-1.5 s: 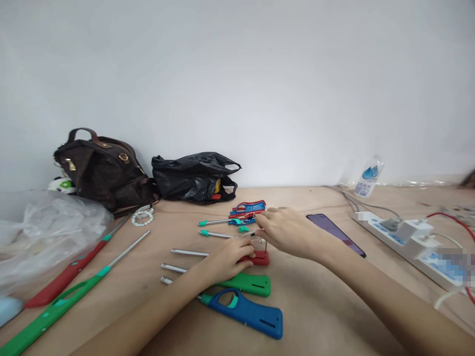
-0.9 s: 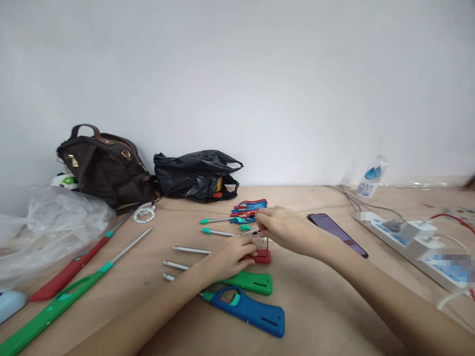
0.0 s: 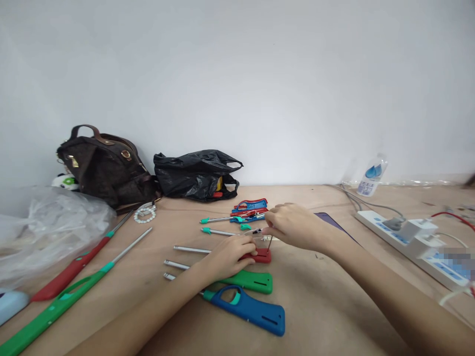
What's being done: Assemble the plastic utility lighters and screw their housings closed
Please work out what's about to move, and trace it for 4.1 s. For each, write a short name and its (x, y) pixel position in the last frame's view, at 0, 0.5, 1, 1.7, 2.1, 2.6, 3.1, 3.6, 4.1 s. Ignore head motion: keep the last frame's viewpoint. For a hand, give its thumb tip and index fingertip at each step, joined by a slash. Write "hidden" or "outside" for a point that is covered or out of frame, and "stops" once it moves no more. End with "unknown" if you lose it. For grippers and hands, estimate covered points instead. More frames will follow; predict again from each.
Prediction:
right hand: (265, 228)/(274, 228) (267, 235)/(266, 232) (269, 233)/(262, 233) (269, 230)/(269, 228) (271, 231)/(271, 232) (278, 228)/(271, 231) (272, 227)/(275, 230) (266, 229)/(273, 229) (264, 231)/(274, 229)

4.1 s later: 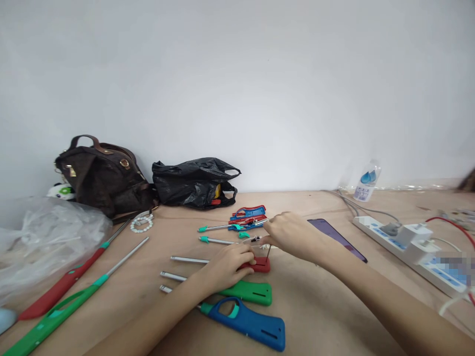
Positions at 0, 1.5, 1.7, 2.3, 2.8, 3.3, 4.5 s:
small red-handled screwdriver: (270, 244) (270, 241) (269, 245) (269, 243) (271, 241) (269, 245) (281, 229)
left hand: (254, 270)/(255, 270) (254, 270)/(254, 271) (253, 271)/(254, 271) (253, 270)/(253, 271) (253, 271)/(253, 271) (254, 271)/(253, 272) (263, 288)/(255, 279)
right hand: (263, 239)/(273, 237) (270, 241)/(268, 241) (264, 238)/(273, 238) (268, 241)/(269, 239) (270, 240)/(272, 239) (265, 239)/(270, 237) (290, 237)/(287, 234)

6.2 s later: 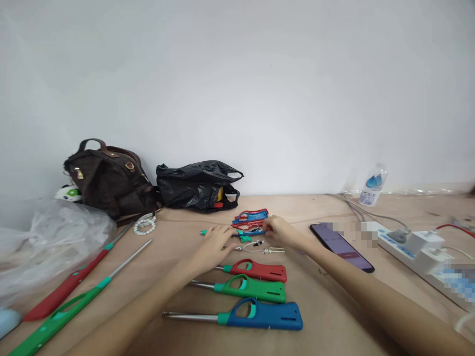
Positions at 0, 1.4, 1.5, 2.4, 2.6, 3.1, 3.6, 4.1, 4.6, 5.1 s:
red utility lighter: (251, 269) (251, 269) (251, 269) (262, 280) (256, 280) stops
green utility lighter: (243, 288) (243, 288) (243, 288) (258, 304) (249, 302) stops
blue utility lighter: (254, 315) (254, 315) (254, 315) (266, 337) stops
blue lighter housing half: (252, 232) (254, 250) (256, 252) stops
metal lighter nozzle with igniter and fuel tank: (237, 248) (237, 248) (237, 248) (237, 248) (236, 245) (234, 242) (232, 228) (229, 239) (230, 247) (229, 249)
left hand: (235, 244)/(239, 236) (234, 242)/(241, 244) (240, 253)/(248, 254) (264, 322)/(275, 291) (234, 250)/(243, 251) (227, 243)/(229, 245) (225, 229)/(231, 230) (224, 239)/(224, 243) (224, 246)/(224, 252) (224, 248)/(224, 254)
right hand: (270, 233)/(265, 233) (275, 250)/(271, 250) (275, 253)/(272, 256) (274, 245)/(273, 252) (276, 242)/(274, 245) (274, 242)/(275, 246) (275, 231)/(275, 236) (269, 242)/(268, 245) (272, 254)/(269, 253) (276, 255)/(268, 253)

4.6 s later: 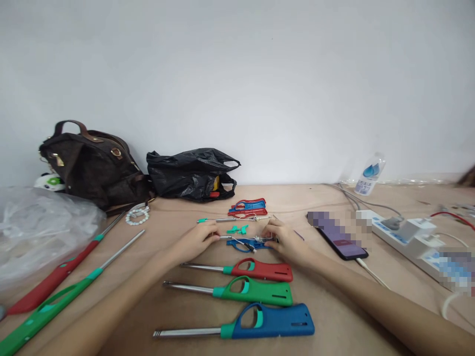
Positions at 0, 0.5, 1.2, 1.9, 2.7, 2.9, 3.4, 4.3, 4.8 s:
left hand: (219, 236)/(219, 242) (220, 238)/(219, 244) (220, 238)/(221, 244) (220, 241)/(227, 245) (222, 242)/(235, 241) (222, 242)/(232, 241) (223, 240)/(227, 244) (224, 240)/(226, 246) (225, 241)/(228, 249)
right hand: (268, 243)/(265, 242) (272, 244)/(264, 242) (263, 240)/(257, 246) (263, 240)/(259, 247) (262, 241)/(259, 247) (262, 240)/(259, 247) (263, 240)/(259, 246) (262, 241)/(259, 246) (250, 254)/(254, 253)

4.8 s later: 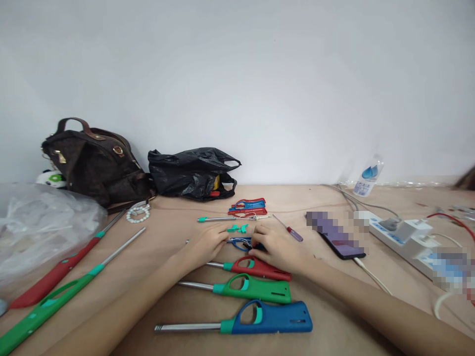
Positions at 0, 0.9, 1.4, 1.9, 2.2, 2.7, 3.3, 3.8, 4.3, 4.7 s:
metal lighter nozzle with igniter and fuel tank: (230, 239) (223, 241) (209, 241) (209, 241) (208, 241) (199, 242) (206, 241) (208, 241) (231, 240) (225, 240)
left hand: (225, 239)/(229, 247) (239, 237)/(244, 240) (244, 237)/(247, 240) (243, 238)/(247, 240) (244, 238)/(246, 240) (234, 240)/(242, 242) (236, 241)/(245, 241) (236, 242)/(241, 241) (239, 227)/(251, 229) (245, 225)/(247, 230)
right hand: (251, 252)/(255, 251) (259, 242)/(255, 243) (260, 244)/(255, 243) (260, 245)/(252, 241) (258, 243)/(251, 241) (257, 243)/(251, 242) (257, 243)/(251, 242) (257, 244)/(252, 243) (259, 243)/(252, 242) (258, 242)/(256, 243)

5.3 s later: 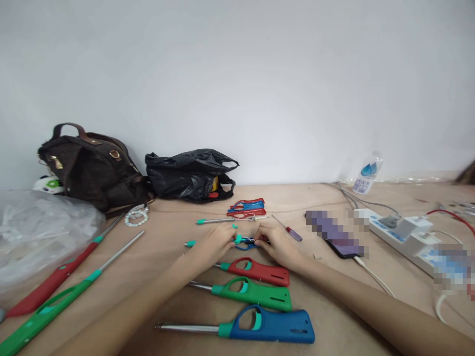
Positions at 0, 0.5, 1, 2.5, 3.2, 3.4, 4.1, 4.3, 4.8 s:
teal plastic trigger: (239, 239) (238, 240) hidden (231, 255) (244, 242) stops
left hand: (232, 241)/(233, 246) (232, 242)/(234, 244) (237, 239)/(237, 239) (227, 248)/(229, 254) (237, 239)/(241, 243) stops

